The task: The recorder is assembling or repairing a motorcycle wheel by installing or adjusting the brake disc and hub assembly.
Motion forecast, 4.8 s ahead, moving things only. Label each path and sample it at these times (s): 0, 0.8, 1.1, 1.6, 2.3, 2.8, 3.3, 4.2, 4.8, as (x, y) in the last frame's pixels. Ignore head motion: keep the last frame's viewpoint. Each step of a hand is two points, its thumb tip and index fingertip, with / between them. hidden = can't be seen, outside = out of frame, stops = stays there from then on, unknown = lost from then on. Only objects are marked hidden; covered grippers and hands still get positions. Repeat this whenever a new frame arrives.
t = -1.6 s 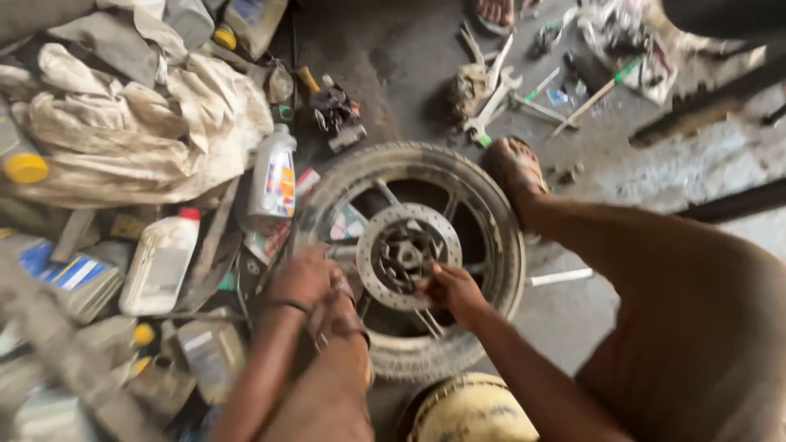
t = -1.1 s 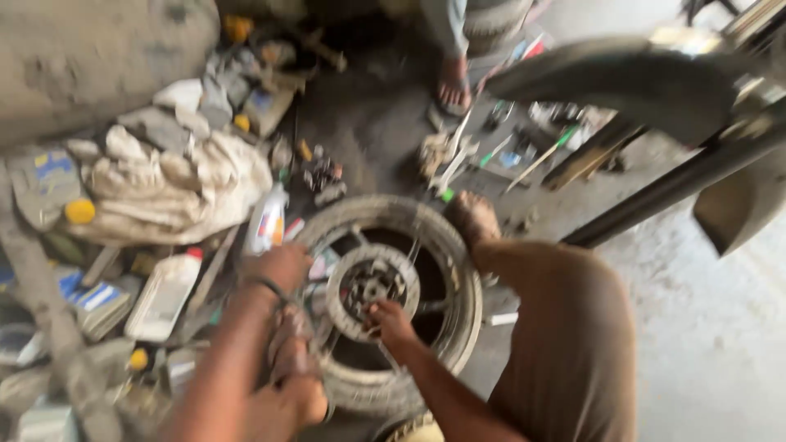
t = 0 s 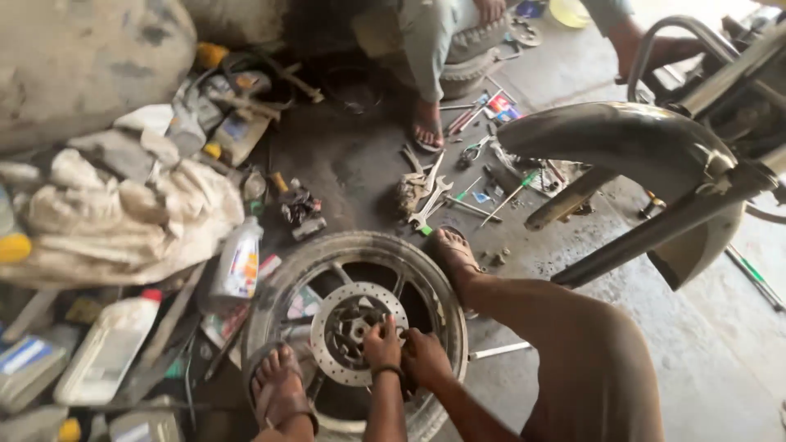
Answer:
small metal Allen key: (404, 334) (406, 301) (394, 311) (384, 314) (387, 313) (388, 312) (391, 313) (376, 310) (401, 307)
left hand: (387, 314)/(387, 330) (370, 349)/(342, 330) (369, 345)/(331, 328) (374, 344)/(330, 329) (384, 348)/(343, 333) (383, 348)/(343, 330) (383, 344)/(342, 329) (375, 338)/(339, 332) (377, 343)/(338, 333)
right hand: (403, 349)/(406, 335) (403, 302)/(406, 299) (397, 314)/(400, 311) (388, 313)/(388, 312) (411, 327)/(402, 319) (401, 329)/(400, 323) (410, 351)/(393, 309) (385, 330)/(393, 330) (401, 309)/(404, 285)

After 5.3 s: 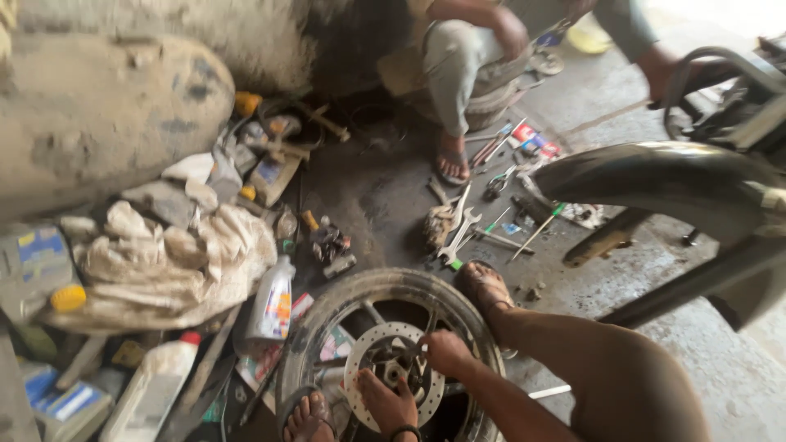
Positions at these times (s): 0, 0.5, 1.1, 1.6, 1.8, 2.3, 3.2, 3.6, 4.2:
small metal Allen key: (419, 350) (398, 336) (415, 347) (427, 354) (431, 357) (421, 354) (416, 352) (419, 339) (407, 346)
right hand: (424, 352)/(420, 346) (405, 342)/(399, 330) (434, 357)/(437, 354) (442, 375)/(434, 376) (432, 363)/(428, 359) (423, 369)/(426, 367) (427, 365)/(429, 365) (439, 348)/(440, 348) (423, 347)/(418, 342)

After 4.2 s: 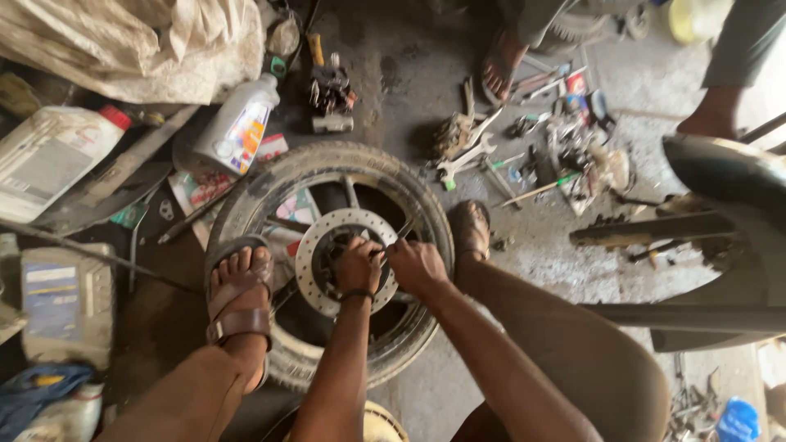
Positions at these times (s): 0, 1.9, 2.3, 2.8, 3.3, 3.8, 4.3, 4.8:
small metal Allen key: (382, 252) hidden (405, 269) (403, 270) (406, 272) (406, 277) (405, 273) (409, 268)
left hand: (382, 253)/(379, 249) (300, 276)/(298, 276) (407, 277)/(401, 277) (396, 269)/(388, 270) (401, 280)/(397, 270) (408, 278)/(402, 270) (406, 275)/(406, 272) (403, 272)/(404, 268)
right hand: (399, 261)/(395, 254) (433, 306)/(429, 302) (413, 287)/(416, 290) (412, 287)/(410, 283) (423, 284)/(423, 275) (417, 278)/(420, 280) (418, 286)/(417, 283) (415, 278)/(416, 273)

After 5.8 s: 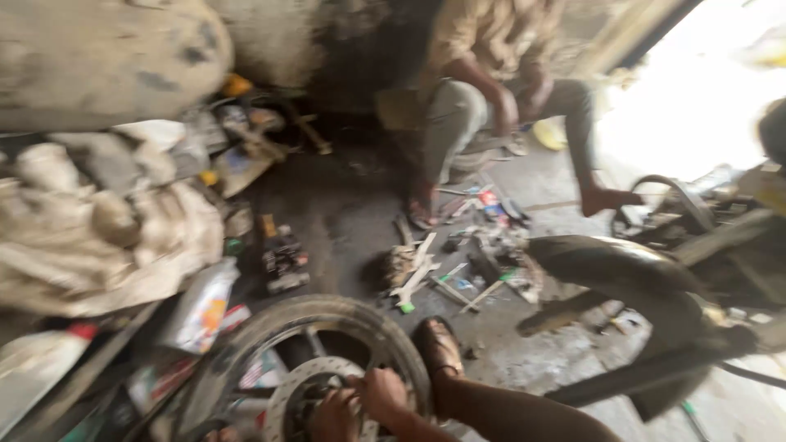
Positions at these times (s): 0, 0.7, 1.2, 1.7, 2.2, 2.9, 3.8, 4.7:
right hand: (349, 384)/(363, 396) (357, 404)/(360, 391) (356, 405)/(359, 400) (360, 374)/(373, 384) (357, 389)/(376, 402) (373, 401)/(375, 396) (373, 403)/(381, 395) (374, 409)/(374, 398)

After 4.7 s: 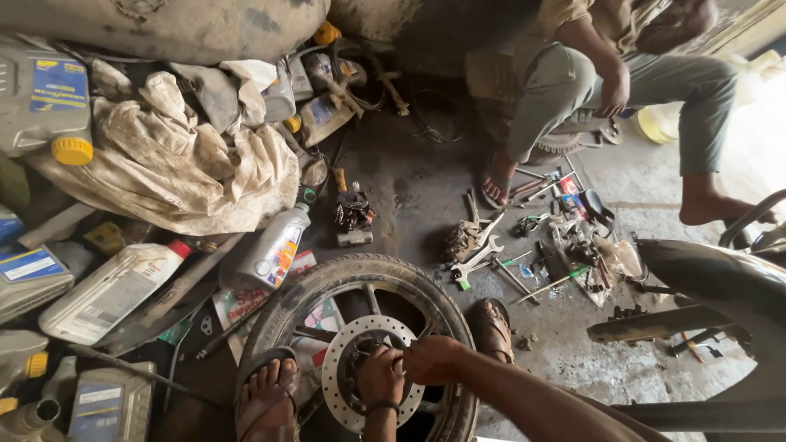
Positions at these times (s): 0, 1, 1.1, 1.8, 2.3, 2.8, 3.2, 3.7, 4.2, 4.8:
small metal Allen key: (402, 357) (400, 347) (401, 349) (388, 343) (407, 336) (428, 328) (381, 364) (387, 375) (387, 381) (392, 384)
left hand: (401, 360)/(402, 357) (408, 362)/(403, 362) (408, 365)/(403, 363) (390, 350)/(388, 345) (436, 323)/(430, 319) (370, 332)/(351, 329) (367, 349)/(365, 328) (366, 367)/(363, 330) (368, 359)/(359, 337) (373, 359)/(368, 345)
right hand: (421, 373)/(423, 364) (417, 362)/(421, 350) (420, 367)/(423, 355) (390, 353)/(394, 351) (443, 312)/(435, 311) (435, 332)/(430, 331) (384, 370)/(382, 362) (387, 386)/(384, 377) (395, 391)/(397, 386) (397, 423)/(390, 384)

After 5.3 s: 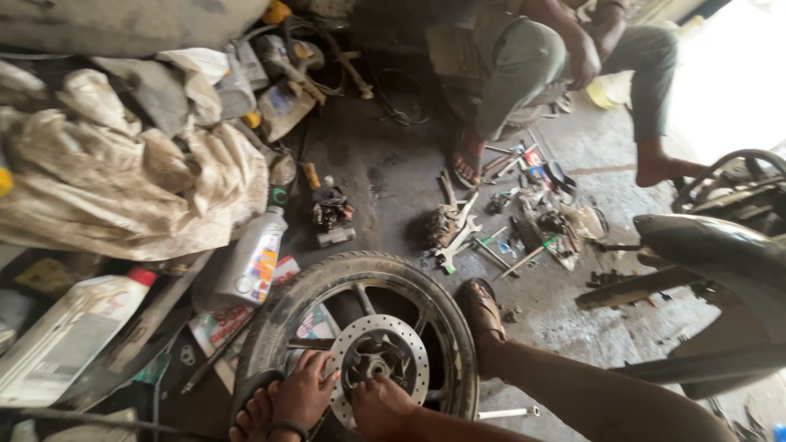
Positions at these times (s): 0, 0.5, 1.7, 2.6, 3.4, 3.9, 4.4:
small metal Allen key: (351, 388) (348, 387) (347, 385) (352, 374) (362, 400) (347, 398) hidden
left hand: (337, 370)/(330, 354) (335, 367)/(329, 354) (335, 371)/(328, 358) (338, 366)/(330, 361) (345, 390)/(338, 390) (336, 379)/(338, 369) (293, 354)/(293, 347)
right hand: (355, 429)/(360, 397) (363, 402)/(361, 402) (380, 407)/(377, 394) (366, 402)/(367, 385) (391, 405)/(377, 411) (360, 430)/(360, 431) (333, 377)/(334, 381)

